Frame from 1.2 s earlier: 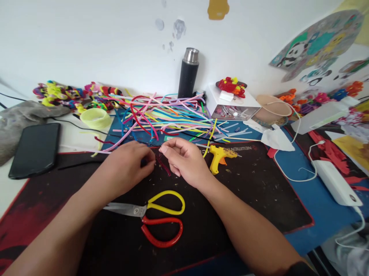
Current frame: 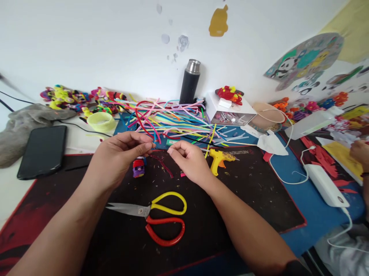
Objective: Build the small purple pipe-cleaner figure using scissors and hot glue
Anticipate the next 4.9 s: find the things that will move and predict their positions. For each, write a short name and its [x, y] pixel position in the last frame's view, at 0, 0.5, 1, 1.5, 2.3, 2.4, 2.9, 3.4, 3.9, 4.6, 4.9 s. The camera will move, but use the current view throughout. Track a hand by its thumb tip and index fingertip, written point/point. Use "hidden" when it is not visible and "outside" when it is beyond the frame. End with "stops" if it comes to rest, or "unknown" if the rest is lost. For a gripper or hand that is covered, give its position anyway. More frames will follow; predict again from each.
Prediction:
short thin dark red pipe cleaner: [160, 150] [152, 146] [150, 146] [151, 146] [156, 148] [157, 147] [160, 148] [162, 149] stops
left hand: [158, 147]/[149, 142] [154, 143]/[148, 141] [152, 142]/[146, 139] [153, 142]/[147, 139] [158, 148]/[153, 146] [159, 149]/[155, 148] [158, 148]/[156, 146] [159, 149]/[163, 151] [159, 150]/[162, 153] [161, 150]/[162, 154] [160, 148]/[161, 151]
right hand: [167, 150]/[168, 154] [174, 159]/[173, 161] [173, 158]/[173, 161] [174, 154]/[172, 157] [149, 148]/[155, 152] [151, 149]/[157, 152] [160, 149]/[165, 154] [162, 150]/[165, 155] stops

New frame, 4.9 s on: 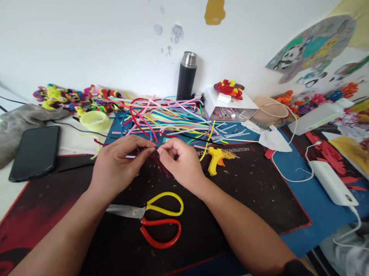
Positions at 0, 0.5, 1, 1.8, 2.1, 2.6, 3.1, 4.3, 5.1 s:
right hand: [157, 150]/[162, 154] [157, 151]/[162, 155] [158, 146]/[160, 151] [156, 151]/[159, 155] [156, 153]/[159, 156] [156, 153]/[160, 157] [156, 150]/[161, 154] [156, 152]/[155, 149] [160, 153]/[157, 154]

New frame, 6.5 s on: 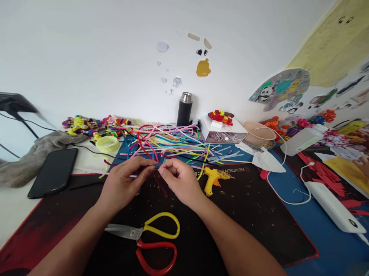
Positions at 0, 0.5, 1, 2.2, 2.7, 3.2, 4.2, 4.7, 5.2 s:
left hand: [154, 167]/[156, 167] [157, 168]/[156, 169] [156, 169]/[155, 172] [155, 168]/[154, 170] [155, 169]/[153, 173] [155, 171]/[155, 174] [149, 162]/[147, 162] [148, 168]/[145, 168] [154, 170]/[150, 172]

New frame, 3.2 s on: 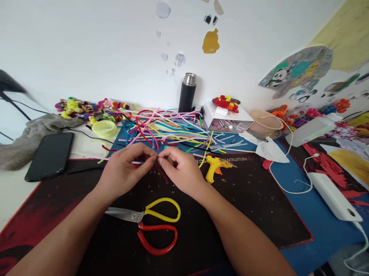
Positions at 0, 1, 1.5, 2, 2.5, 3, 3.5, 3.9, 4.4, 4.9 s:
left hand: [155, 157]/[155, 160] [148, 148]/[147, 149] [148, 155]/[145, 154] [154, 156]/[150, 158] [158, 159]/[155, 161] [158, 158]/[155, 159] [160, 157]/[156, 156] [159, 157]/[157, 155] [158, 156]/[153, 156] [155, 153]/[150, 152]
right hand: [159, 159]/[158, 161] [158, 158]/[160, 161] [158, 158]/[160, 161] [158, 157]/[160, 160] [159, 159]/[160, 162] [159, 159]/[160, 161] [154, 157]/[159, 161] [152, 158]/[158, 161] [151, 157]/[157, 162] [161, 155]/[161, 160]

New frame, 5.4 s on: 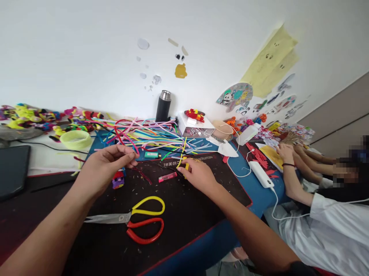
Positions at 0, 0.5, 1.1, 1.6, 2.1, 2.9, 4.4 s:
yellow hot glue gun: [187, 163] [193, 166] [193, 166] [179, 156] [163, 150] [165, 140] [171, 141]
short thin dark red pipe cleaner: [137, 159] [142, 160] [140, 159] hidden hidden [131, 148] [139, 156]
left hand: [140, 154]/[132, 156] [144, 158]/[136, 159] [143, 159]/[136, 159] [160, 173]/[155, 172] [154, 165]/[149, 169] [127, 147]/[123, 152] [141, 150]/[131, 153]
right hand: [179, 167]/[181, 165] [184, 176]/[188, 174] [187, 174]/[188, 172] [176, 173]/[175, 167] [157, 163]/[168, 154] [162, 143]/[161, 150] [167, 145]/[167, 150]

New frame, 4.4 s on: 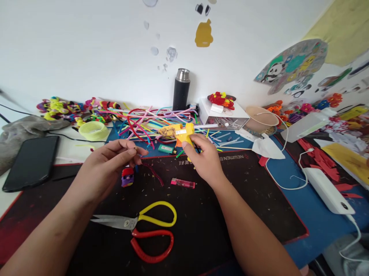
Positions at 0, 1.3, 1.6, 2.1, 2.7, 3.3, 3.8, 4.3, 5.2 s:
yellow hot glue gun: [185, 136] [191, 131] [196, 127] [185, 141] [179, 143] [176, 146] [173, 148] [174, 148] [174, 150]
short thin dark red pipe cleaner: [143, 156] [151, 157] [149, 156] [143, 154] [142, 154] [156, 158] [158, 163] stops
left hand: [143, 149]/[135, 151] [148, 152]/[140, 155] [148, 151]/[140, 155] [142, 146]/[135, 150] [139, 144]/[135, 150] [155, 155]/[151, 161] [162, 161]/[158, 167] [167, 167]/[162, 174] [165, 162]/[160, 169]
right hand: [182, 142]/[182, 147] [188, 136]/[188, 144] [192, 131]/[190, 139] [175, 142]/[176, 154] [168, 147]/[171, 158] [164, 152]/[165, 163] [159, 156]/[163, 168] [159, 157]/[158, 160] [155, 165]/[160, 167]

